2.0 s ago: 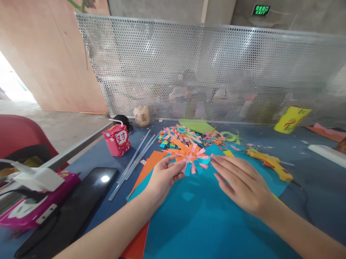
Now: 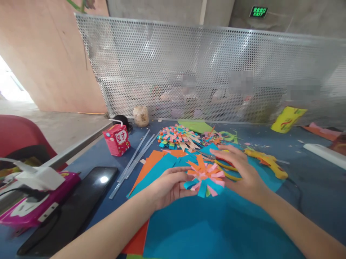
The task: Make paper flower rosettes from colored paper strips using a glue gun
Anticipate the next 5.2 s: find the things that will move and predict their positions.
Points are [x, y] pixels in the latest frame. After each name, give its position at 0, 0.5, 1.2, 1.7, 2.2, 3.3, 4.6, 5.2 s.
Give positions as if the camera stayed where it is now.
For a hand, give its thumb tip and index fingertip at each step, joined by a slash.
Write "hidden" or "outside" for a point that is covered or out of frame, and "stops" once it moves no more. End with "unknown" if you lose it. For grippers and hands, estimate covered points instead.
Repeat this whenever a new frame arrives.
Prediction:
multicolored paper rosette with orange tails: [204, 178] [210, 173] [206, 195] [206, 192] [210, 177] [207, 180] [205, 179] [210, 187]
left hand: [194, 177]/[193, 169] [195, 173]/[199, 195] [199, 168]/[196, 165] [193, 162]/[193, 160] [201, 182]/[199, 173] [207, 184]/[194, 176] [199, 174]/[196, 170] [190, 161]/[192, 158]
right hand: [218, 172]/[214, 156] [214, 176]/[214, 174] [211, 195]/[220, 196] [212, 190]/[214, 189] [224, 190]/[217, 184] [221, 196]/[215, 191] [219, 188]/[212, 185] [211, 179]/[220, 187]

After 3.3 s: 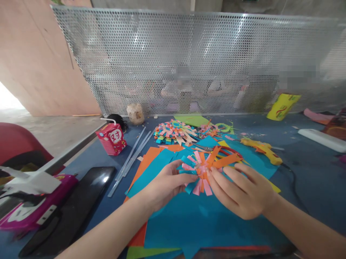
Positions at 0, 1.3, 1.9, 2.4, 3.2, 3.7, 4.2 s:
multicolored paper rosette with orange tails: [202, 171] [200, 170] [205, 178] [203, 188] [203, 185] [205, 180] [204, 160]
left hand: [201, 175]/[190, 169] [194, 166]/[192, 163] [185, 154]/[187, 152] [192, 165]/[190, 156] [183, 157]/[185, 150] unknown
right hand: [216, 185]/[211, 181] [214, 178]/[207, 176] [206, 170]/[216, 177] [206, 182]/[218, 186] [206, 179]/[219, 184] [208, 176]/[220, 180] [210, 167]/[215, 174]

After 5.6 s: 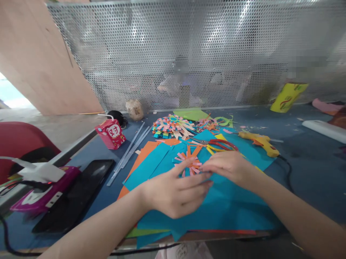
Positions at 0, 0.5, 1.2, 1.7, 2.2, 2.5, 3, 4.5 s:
left hand: [195, 198]/[207, 202] [161, 139]/[161, 136] [186, 171]/[187, 139] [180, 165]/[188, 143] [152, 146]/[153, 140] [178, 166]/[183, 149] [185, 182]/[192, 155] [182, 170]/[188, 155]
right hand: [206, 167]/[200, 173] [305, 109]/[299, 132] [169, 167]/[179, 172] [229, 130]/[227, 152] [289, 114]/[269, 101] [207, 167]/[196, 155] [231, 184]/[215, 179] [194, 153]/[176, 163]

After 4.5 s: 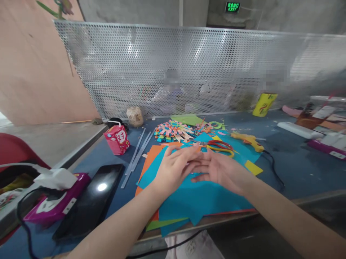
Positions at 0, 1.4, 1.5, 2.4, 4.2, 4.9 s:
left hand: [195, 163]/[201, 149] [218, 164]/[221, 152] [242, 175]/[248, 160] [243, 174]/[228, 148] [215, 152]/[220, 150] [198, 150]/[196, 138]
right hand: [204, 148]/[191, 157] outside/[294, 127] unknown

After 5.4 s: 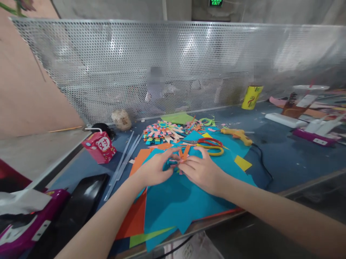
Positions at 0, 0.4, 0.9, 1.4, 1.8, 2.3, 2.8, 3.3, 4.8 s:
multicolored paper rosette with orange tails: [182, 160] [188, 156] [178, 152] [185, 155] [183, 154] [170, 144] [165, 146] [174, 154] [173, 159]
left hand: [172, 167]/[184, 149] [184, 162]/[174, 137] [177, 153]/[169, 145] [185, 157]/[178, 150] [182, 155]/[177, 152] [168, 145]/[163, 146] [163, 145]/[160, 141] [170, 153]/[169, 148] [170, 149]/[169, 148]
right hand: [185, 169]/[179, 167] [187, 139]/[183, 135] [187, 134]/[182, 132] [186, 141]/[184, 137] [186, 143]/[184, 137] [191, 136]/[190, 130] [186, 155]/[181, 147] [188, 148]/[183, 145] unknown

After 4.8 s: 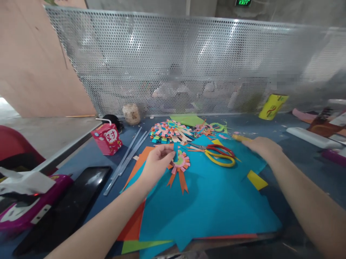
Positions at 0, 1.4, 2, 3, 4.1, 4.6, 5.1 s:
yellow hot glue gun: hidden [209, 134] [211, 134] [210, 135] [251, 150] stops
left hand: [178, 152]/[176, 151] [183, 155]/[179, 159] [180, 153]/[177, 157] [181, 153]/[178, 157] [183, 166]/[182, 164] [184, 165]/[180, 169] [182, 155]/[179, 159]

